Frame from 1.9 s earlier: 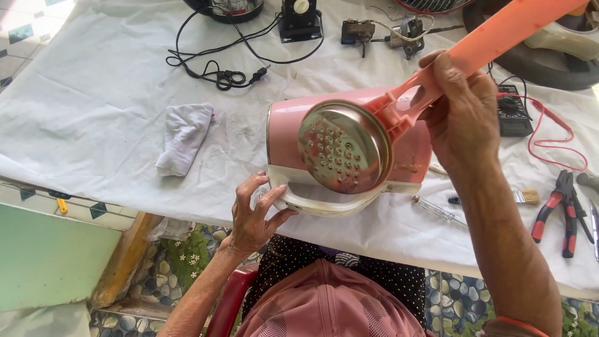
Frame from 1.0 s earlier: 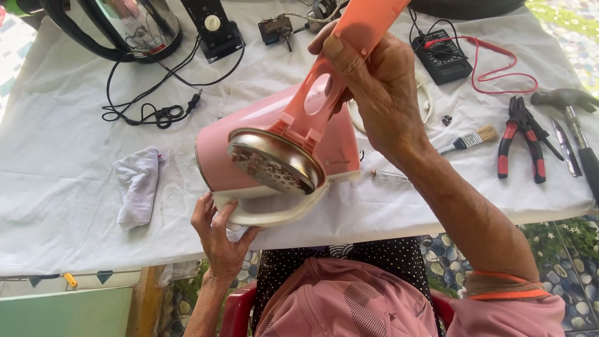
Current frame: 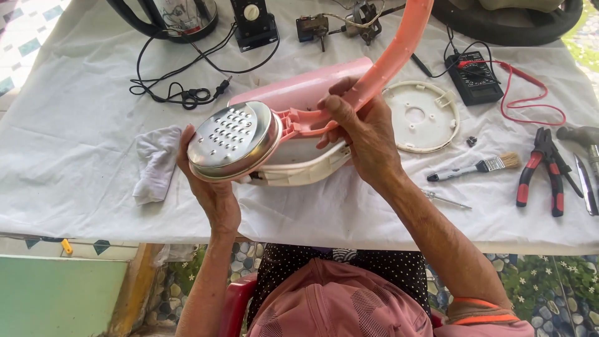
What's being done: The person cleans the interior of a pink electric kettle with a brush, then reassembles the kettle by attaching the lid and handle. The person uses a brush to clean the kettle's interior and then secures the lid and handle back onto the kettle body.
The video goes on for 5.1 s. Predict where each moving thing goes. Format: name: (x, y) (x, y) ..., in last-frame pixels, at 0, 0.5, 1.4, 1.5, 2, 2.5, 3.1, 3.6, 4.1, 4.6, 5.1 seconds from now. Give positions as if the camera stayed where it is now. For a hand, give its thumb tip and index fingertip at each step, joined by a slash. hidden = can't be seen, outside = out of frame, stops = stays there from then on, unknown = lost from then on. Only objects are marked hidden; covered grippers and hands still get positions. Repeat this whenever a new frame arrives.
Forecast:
pink electric kettle body: (304, 110) (307, 124) (346, 89) (347, 97) (344, 111) (329, 136) (328, 159) stops
pink kettle lid with handle cover: (271, 129) (283, 124) (431, 22) (494, 29) (506, 115) (463, 49) (340, 67) (304, 102) (311, 101) (302, 106) (301, 101)
left hand: (215, 178)/(186, 131) (226, 176)/(194, 133) (283, 84)/(304, 74) (316, 57)/(346, 59) (300, 132)/(300, 123) (271, 186)/(271, 151) (121, 222)/(86, 149) (157, 206)/(161, 157) (207, 280)/(221, 210) (253, 209)/(228, 179) (254, 193)/(230, 163)
right hand: (333, 100)/(334, 87) (350, 111)/(349, 96) (550, 23)/(548, 5) outside/(594, 29) outside/(597, 111) (422, 37)/(412, 67) (236, 143)/(184, 131) (357, 109)/(316, 79) (386, 130)/(377, 79) (372, 133)/(360, 83) (365, 135)/(340, 83)

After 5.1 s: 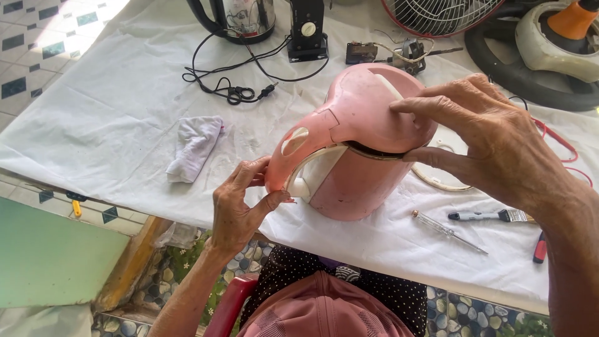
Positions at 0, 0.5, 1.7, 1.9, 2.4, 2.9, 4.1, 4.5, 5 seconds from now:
left hand: (288, 193)/(272, 160) (288, 193)/(272, 158) (293, 193)/(278, 155) (291, 191)/(275, 152) (302, 166)/(288, 125) (306, 165)/(289, 127) (302, 166)/(287, 126) (301, 166)/(286, 126) (301, 165)/(287, 121)
right hand: (408, 160)/(396, 108) (409, 154)/(401, 112) (408, 146)/(404, 122) (396, 152)/(391, 120) (421, 105)/(403, 87) (398, 84)/(402, 80) (418, 137)/(408, 109) (367, 166)/(380, 80) (372, 148)/(387, 77)

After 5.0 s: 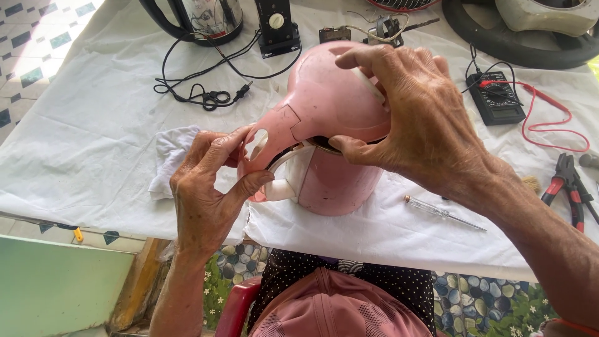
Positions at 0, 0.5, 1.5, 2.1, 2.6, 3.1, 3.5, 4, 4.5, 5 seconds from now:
left hand: (272, 170)/(250, 126) (274, 168)/(254, 125) (275, 180)/(252, 138) (286, 161)/(262, 132) (283, 156)/(260, 125) (279, 158)/(254, 125) (280, 157)/(253, 126) (278, 153)/(254, 116) (256, 130)/(244, 86) (242, 124)/(238, 86)
right hand: (343, 142)/(346, 65) (341, 144)/(342, 83) (347, 157)/(329, 99) (361, 166)/(382, 89) (430, 90)/(408, 65) (399, 74)/(375, 45) (398, 84)/(375, 49) (404, 81)/(384, 46) (410, 71)/(389, 54) (383, 100)/(373, 83)

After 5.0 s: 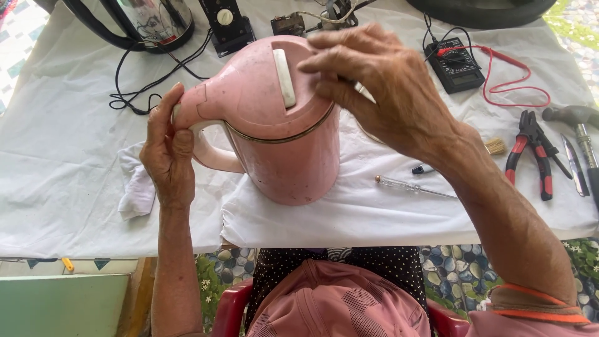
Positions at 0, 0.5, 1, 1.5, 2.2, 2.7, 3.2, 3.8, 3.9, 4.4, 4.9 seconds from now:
left hand: (182, 130)/(175, 91) (182, 129)/(182, 90) (193, 137)/(189, 101) (196, 133)/(189, 113) (197, 135)/(194, 113) (176, 127)/(181, 97) (166, 123)/(175, 93) (170, 125)/(179, 96) (171, 127)/(179, 97) (177, 127)/(183, 99) (172, 128)/(179, 99)
right hand: (316, 85)/(304, 68) (309, 124)/(301, 95) (332, 101)/(325, 58) (330, 93)/(316, 57) (327, 115)/(316, 57) (311, 130)/(306, 59) (311, 127)/(309, 57) (312, 129)/(310, 66) (313, 129)/(311, 66) (317, 134)/(305, 67) (313, 120)/(305, 64)

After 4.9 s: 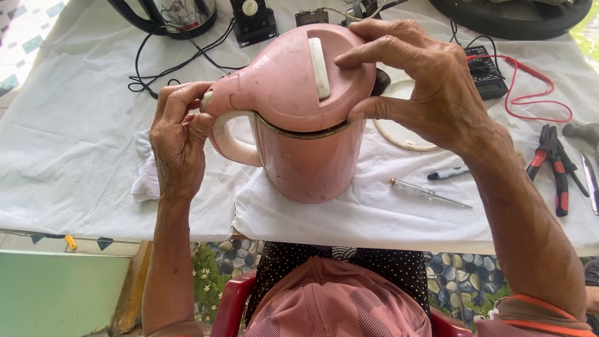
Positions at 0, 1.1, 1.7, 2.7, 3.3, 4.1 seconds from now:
pink kettle lid with handle cover: (283, 84) (292, 73) (305, 106) (310, 100) (310, 86) (293, 86)
left hand: (203, 113)/(208, 85) (208, 107)/(204, 69) (230, 125)/(196, 93) (231, 114)/(216, 89) (229, 105)/(226, 69) (213, 112)/(210, 80)
right hand: (346, 116)/(343, 59) (381, 81)/(373, 35) (407, 138)/(393, 67) (411, 117)/(399, 58) (400, 119)/(398, 55) (376, 118)/(373, 65)

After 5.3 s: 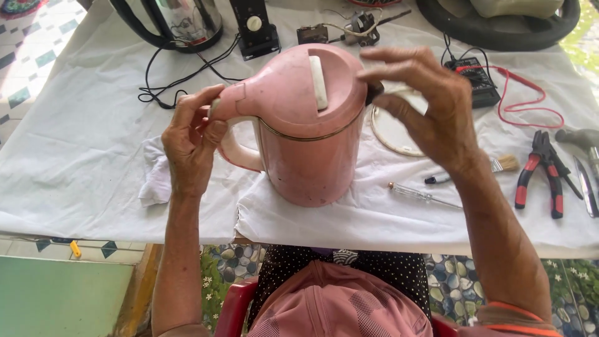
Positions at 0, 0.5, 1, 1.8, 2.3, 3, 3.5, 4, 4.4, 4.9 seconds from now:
pink electric kettle body: (309, 152) (310, 155) (312, 153) (308, 155) (320, 159) (302, 142) (282, 151) (297, 150) (296, 153) (290, 147)
pink kettle lid with handle cover: (281, 94) (282, 94) (286, 94) (284, 100) (320, 106) (366, 131) (359, 157) (371, 155) (371, 165) (367, 145)
left hand: (223, 118)/(219, 90) (240, 122)/(233, 83) (242, 119)/(235, 83) (228, 138)/(216, 92) (266, 144)/(247, 135) (312, 149)/(293, 118) (320, 163)/(304, 143) (339, 159)/(335, 135) (300, 174)/(295, 135) (291, 148)/(283, 110)
right hand: (368, 101)/(362, 75) (353, 106)/(356, 74) (375, 77)/(368, 42) (304, 98)/(284, 16) (361, 177)/(401, 78) (348, 189)/(407, 112) (325, 196)/(372, 133) (333, 199)/(361, 152) (330, 199)/(360, 158) (337, 197)/(370, 157)

